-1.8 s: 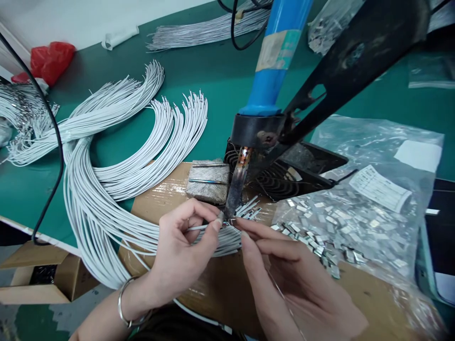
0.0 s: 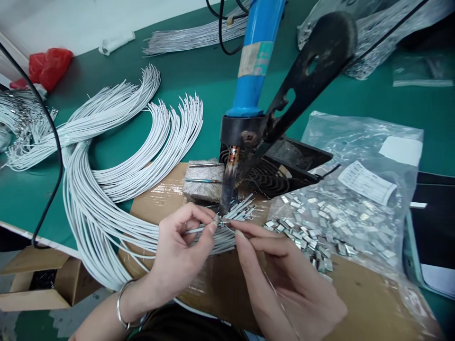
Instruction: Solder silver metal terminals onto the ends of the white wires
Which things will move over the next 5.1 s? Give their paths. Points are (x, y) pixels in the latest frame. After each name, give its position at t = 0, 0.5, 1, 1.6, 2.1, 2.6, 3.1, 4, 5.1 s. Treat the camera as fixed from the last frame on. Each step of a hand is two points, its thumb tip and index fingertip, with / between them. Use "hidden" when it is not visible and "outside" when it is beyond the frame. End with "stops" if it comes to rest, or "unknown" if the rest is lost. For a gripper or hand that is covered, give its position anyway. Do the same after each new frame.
white wire with silver terminal: (195, 230) (212, 319) stops
white wire: hidden hidden (210, 273) (202, 281) (199, 278) (205, 290) (212, 290) (196, 275) (199, 279)
small silver metal terminal: hidden hidden (294, 275) (256, 278) (223, 280) (282, 290) (269, 290) (222, 273) (229, 281)
thin solder wire: (272, 287) (398, 326) outside (312, 327) (277, 335) (330, 319) (319, 327) (277, 327) (292, 330)
left hand: (221, 226)/(214, 231) (196, 286)/(212, 280) (180, 273)/(196, 276) (232, 281)/(215, 284) (232, 279)/(216, 287) (230, 288)/(232, 294) (232, 294)/(225, 307) (224, 270)/(208, 277) (224, 276)/(212, 293)
right hand: (237, 237)/(242, 247) (444, 321)/(353, 281) (301, 279)/(301, 271) (258, 274)/(258, 274) (227, 281)/(219, 273) (278, 275)/(276, 278) (269, 284)/(270, 284) (222, 274)/(217, 272) (228, 280)/(227, 291)

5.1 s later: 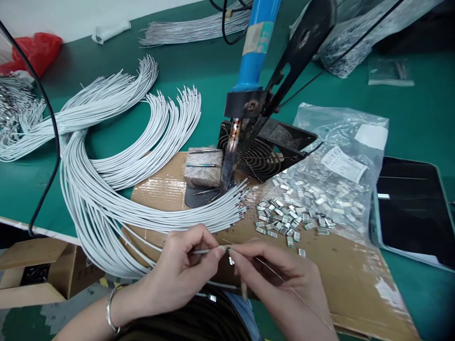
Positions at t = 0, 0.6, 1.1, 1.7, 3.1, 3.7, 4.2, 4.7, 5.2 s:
white wire: (201, 251) (201, 244) (202, 248) (198, 246) (198, 244) (199, 246) (201, 245) (198, 232) (197, 215)
small silver metal terminal: (228, 249) (223, 238) (226, 243) (229, 238) (224, 241) (227, 241) (229, 242) (225, 226) (224, 209)
thin solder wire: (283, 280) (261, 275) (270, 278) (278, 265) (272, 266) (277, 269) (281, 272) (249, 239) (261, 255)
left hand: (224, 246)/(213, 262) (225, 230)/(215, 242) (222, 239)/(219, 247) (227, 238)/(215, 242) (222, 235)/(213, 243) (231, 245)/(217, 249) (230, 243)/(218, 248) (225, 228)/(214, 233) (220, 212)/(211, 213)
right hand: (228, 248)/(227, 258) (225, 243)/(219, 240) (227, 240)/(219, 238) (234, 234)/(230, 236) (249, 244)/(241, 240) (233, 238)/(231, 245) (233, 238)/(229, 237) (264, 234)/(256, 239) (243, 231)/(243, 246)

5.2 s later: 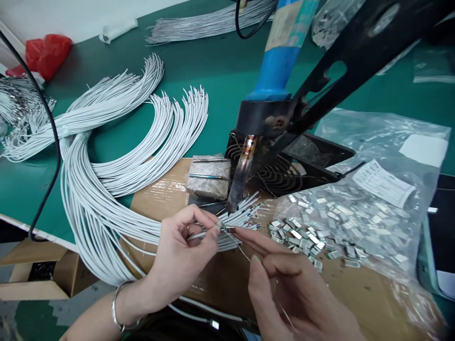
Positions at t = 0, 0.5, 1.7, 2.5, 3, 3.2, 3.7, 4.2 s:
white wire: (198, 235) (200, 223) stops
small silver metal terminal: (230, 230) (230, 213) stops
thin solder wire: (274, 296) (283, 281) (287, 280) (287, 284) (284, 279) (284, 280) (284, 280) (285, 285)
left hand: (225, 234)/(214, 235) (225, 220)/(216, 221) (227, 217)/(219, 219) (223, 212)/(218, 218) (226, 217)/(219, 220) (226, 218)/(219, 221) (225, 216)/(218, 218) (226, 220)/(217, 221)
right hand: (251, 260)/(251, 279) (253, 237)/(255, 263) (258, 240)/(261, 267) (256, 240)/(260, 264) (255, 234)/(258, 260) stops

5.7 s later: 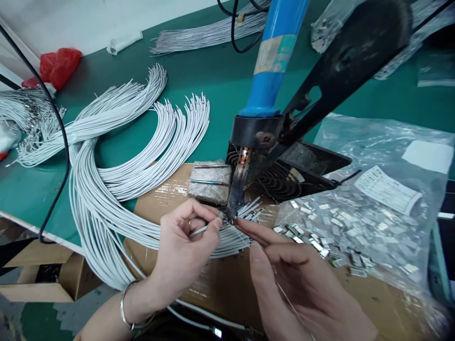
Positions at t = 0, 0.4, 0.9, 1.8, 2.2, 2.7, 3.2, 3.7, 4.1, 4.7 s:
right hand: (246, 244)/(254, 264) (248, 245)/(254, 264) (248, 246)/(253, 263) (251, 239)/(254, 262) (246, 243)/(251, 261) (249, 242)/(252, 262) (249, 240)/(253, 259) (249, 238)/(251, 259) (249, 238)/(253, 258) (243, 242)/(248, 255)

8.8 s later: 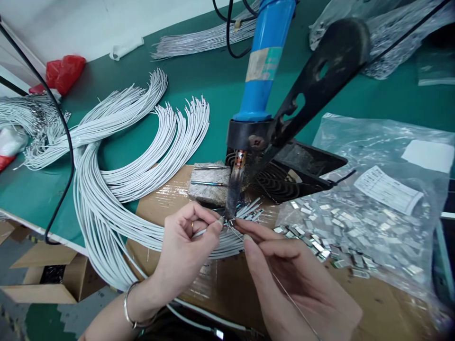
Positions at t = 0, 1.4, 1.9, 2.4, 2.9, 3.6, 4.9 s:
white wire: (200, 232) (208, 265) (202, 269) (196, 301) outside outside hidden
small silver metal terminal: (230, 223) (236, 251) (233, 257) (232, 291) outside outside hidden
white wire: hidden hidden hidden hidden hidden (210, 277) (195, 307)
small silver metal terminal: hidden hidden hidden (329, 303) (329, 303) (323, 303) (218, 322)
thin solder wire: (280, 285) (280, 292) (269, 285) (284, 309) outside outside outside
left hand: (228, 226)/(216, 229) (225, 254)/(226, 266) (231, 255)/(217, 264) (230, 295)/(212, 299) (200, 337)/outside (192, 274)/(201, 286) (232, 330)/(204, 312)
right hand: (246, 236)/(249, 259) (234, 251)/(227, 251) (258, 257)/(231, 252) (303, 295)/(246, 280) outside (323, 302)/(328, 301) (224, 311)/(214, 307)

